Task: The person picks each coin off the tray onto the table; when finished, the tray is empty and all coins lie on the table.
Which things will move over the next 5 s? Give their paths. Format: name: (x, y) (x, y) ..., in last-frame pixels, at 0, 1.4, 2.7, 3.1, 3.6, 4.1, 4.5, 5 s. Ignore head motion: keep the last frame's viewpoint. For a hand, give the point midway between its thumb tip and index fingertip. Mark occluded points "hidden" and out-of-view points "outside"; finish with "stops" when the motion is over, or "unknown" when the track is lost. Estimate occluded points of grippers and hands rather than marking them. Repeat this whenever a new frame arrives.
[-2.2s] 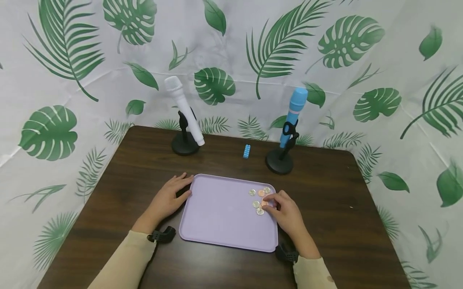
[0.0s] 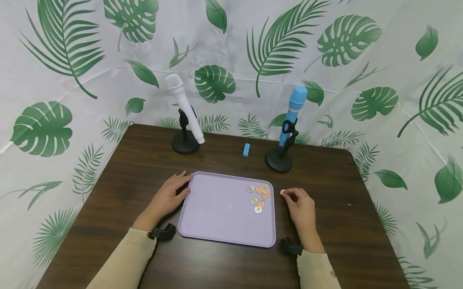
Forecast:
silver coin: (258, 210) (257, 209) (285, 186) (294, 186) (291, 185) (291, 188) stops
right hand: (286, 193) (259, 208) (288, 187) (297, 186) (295, 186) (295, 189) stops

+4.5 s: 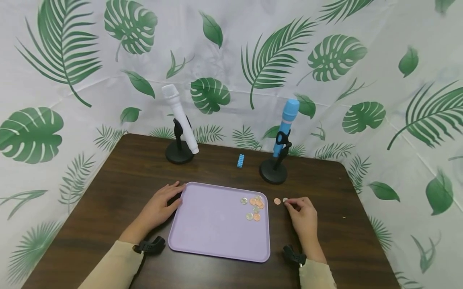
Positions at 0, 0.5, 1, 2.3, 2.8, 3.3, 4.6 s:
copper coin: (257, 217) (257, 217) (257, 217) (256, 219) (269, 211) (299, 198) (295, 203)
right hand: (288, 203) (287, 203) (286, 202) (260, 220) (273, 214) (302, 198) (299, 204)

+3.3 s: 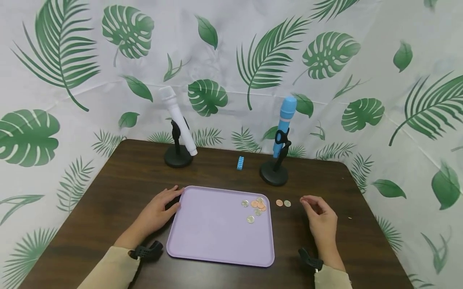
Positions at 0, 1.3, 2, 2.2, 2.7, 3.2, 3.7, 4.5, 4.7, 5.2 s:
copper coin: (302, 198) (298, 205) stops
silver coin: (258, 213) (258, 213) (258, 213) (258, 213) (258, 213) (258, 219) (260, 220) (306, 202) (317, 201) (320, 203)
right hand: (304, 198) (302, 205) (300, 206) (300, 206) (270, 210) (262, 220) (263, 221) (308, 202) (320, 202) (324, 204)

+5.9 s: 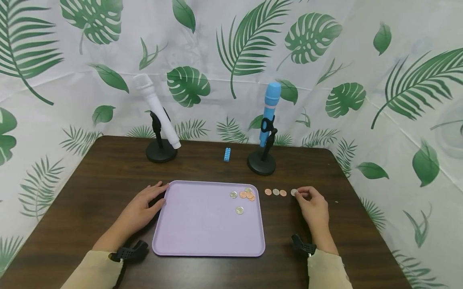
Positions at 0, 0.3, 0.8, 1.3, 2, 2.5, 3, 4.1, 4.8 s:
silver coin: (239, 210) (239, 210) (239, 210) (239, 210) (239, 210) (239, 210) (244, 216) (304, 190) (303, 192)
right hand: (299, 191) (298, 192) (294, 193) (294, 194) (294, 195) (266, 195) (247, 215) (306, 191) (310, 191)

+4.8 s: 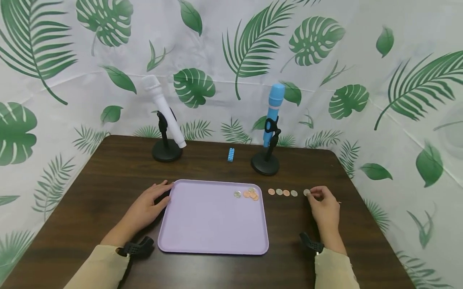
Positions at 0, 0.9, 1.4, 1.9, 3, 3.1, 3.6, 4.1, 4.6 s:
copper coin: (255, 197) (255, 197) (255, 197) (255, 197) (254, 209) (254, 209) (258, 208) (276, 198) (272, 200)
right hand: (313, 191) (307, 195) (309, 194) (276, 192) (256, 211) (256, 210) (261, 207) (280, 196) (276, 199)

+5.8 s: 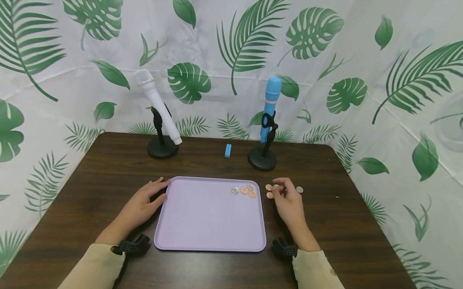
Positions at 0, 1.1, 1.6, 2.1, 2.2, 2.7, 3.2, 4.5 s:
copper coin: (252, 194) (252, 201) (278, 186) (284, 187) (282, 191) (279, 194) stops
right hand: (276, 184) (254, 203) (280, 186) (286, 188) (285, 189) (282, 192) (282, 194) (253, 196)

